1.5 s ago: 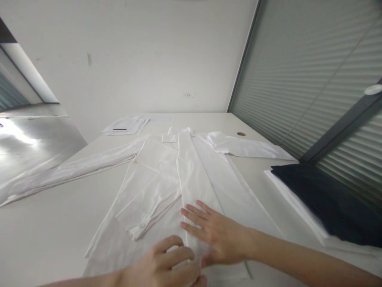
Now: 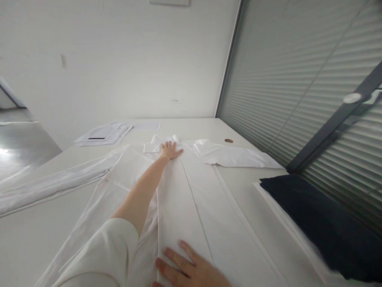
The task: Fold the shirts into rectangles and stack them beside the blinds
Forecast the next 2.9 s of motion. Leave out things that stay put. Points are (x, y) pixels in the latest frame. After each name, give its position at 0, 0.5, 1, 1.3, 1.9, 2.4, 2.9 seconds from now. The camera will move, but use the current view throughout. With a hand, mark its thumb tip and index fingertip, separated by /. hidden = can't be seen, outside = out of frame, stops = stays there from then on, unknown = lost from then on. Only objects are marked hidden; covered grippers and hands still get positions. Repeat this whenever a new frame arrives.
left hand: (182, 150)/(175, 143) (146, 149)/(149, 149) (103, 171)/(110, 170) (89, 184)/(99, 181) (90, 181)/(95, 180) (121, 159)/(119, 159) (133, 150)/(131, 148)
right hand: outside outside/(153, 286) outside outside outside outside outside

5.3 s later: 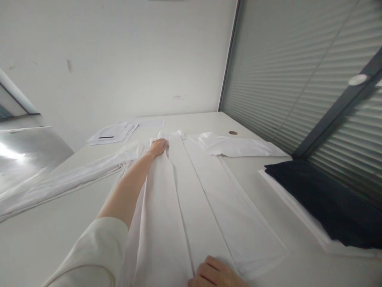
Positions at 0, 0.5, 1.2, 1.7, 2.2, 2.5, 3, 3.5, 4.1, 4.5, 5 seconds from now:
white shirt: (178, 198) (178, 198) (177, 197) (178, 199) (178, 199) (177, 199) (179, 200) (180, 196) (179, 188) stops
left hand: (166, 144)/(167, 143) (167, 146)/(166, 141) (179, 150)/(179, 144) (171, 150)/(173, 146) (167, 161)/(172, 165) (169, 161)/(171, 166) (178, 176)/(180, 172) (177, 254)/(183, 208) (186, 263)/(186, 213) (184, 261)/(184, 210) (185, 230)/(187, 211)

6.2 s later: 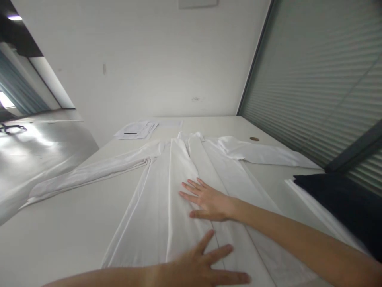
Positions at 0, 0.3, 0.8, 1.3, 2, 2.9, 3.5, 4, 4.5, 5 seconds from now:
white shirt: (196, 190) (196, 190) (198, 196) (199, 196) (198, 183) (200, 199) (198, 198) (194, 177) stops
left hand: outside outside outside outside (173, 211)/(175, 221) (171, 269)/(196, 241) (171, 247)/(194, 233) (175, 190)/(176, 202) (174, 192)/(166, 185) (173, 178)/(166, 172)
right hand: (189, 218)/(179, 194) (211, 244)/(197, 221) (283, 285)/outside (283, 286)/(266, 274) (253, 202)/(249, 201) (258, 237)/(236, 231) (242, 225)/(225, 219) (224, 188)/(229, 201) (227, 190)/(226, 185) (226, 191)/(224, 185)

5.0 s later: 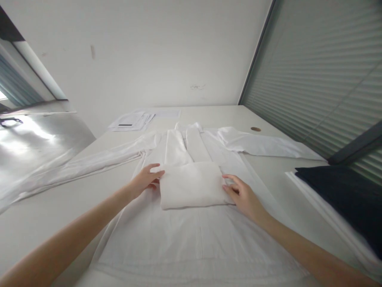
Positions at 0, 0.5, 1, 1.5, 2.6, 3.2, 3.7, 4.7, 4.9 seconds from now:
left hand: (167, 172)/(161, 166) (171, 168)/(168, 160) (175, 170)/(173, 160) (173, 166)/(176, 159) (188, 181)/(190, 171) (169, 167)/(166, 165) (171, 167)/(170, 165) (194, 173)/(202, 172) (216, 170)/(224, 174)
right hand: (223, 185)/(221, 179) (222, 172)/(221, 165) (216, 165)/(211, 160) (216, 165)/(210, 159) (215, 165)/(211, 161) (216, 165)/(212, 162) (214, 161)/(210, 158) (184, 212)/(180, 185) (184, 212)/(180, 186)

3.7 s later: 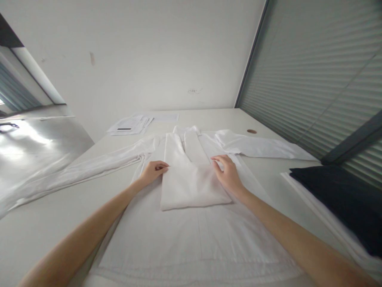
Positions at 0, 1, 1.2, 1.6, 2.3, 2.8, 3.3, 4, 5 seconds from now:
white shirt: (190, 171) (191, 171) (191, 171) (191, 171) (190, 172) (189, 173) (191, 170) (191, 185) (189, 183)
left hand: (170, 170)/(169, 167) (193, 176)/(200, 174) (214, 172)/(221, 176) (211, 172)/(216, 163) (207, 167)/(208, 163) (171, 216)/(183, 203) (165, 202)/(179, 195) (174, 223)/(181, 208) (192, 182)/(193, 172)
right hand: (212, 163)/(207, 161) (184, 214)/(179, 187) (183, 214)/(179, 188) (185, 220)/(180, 192) (221, 190)/(222, 182) (218, 188)/(224, 194) (215, 181)/(216, 168) (216, 207)/(212, 197) unknown

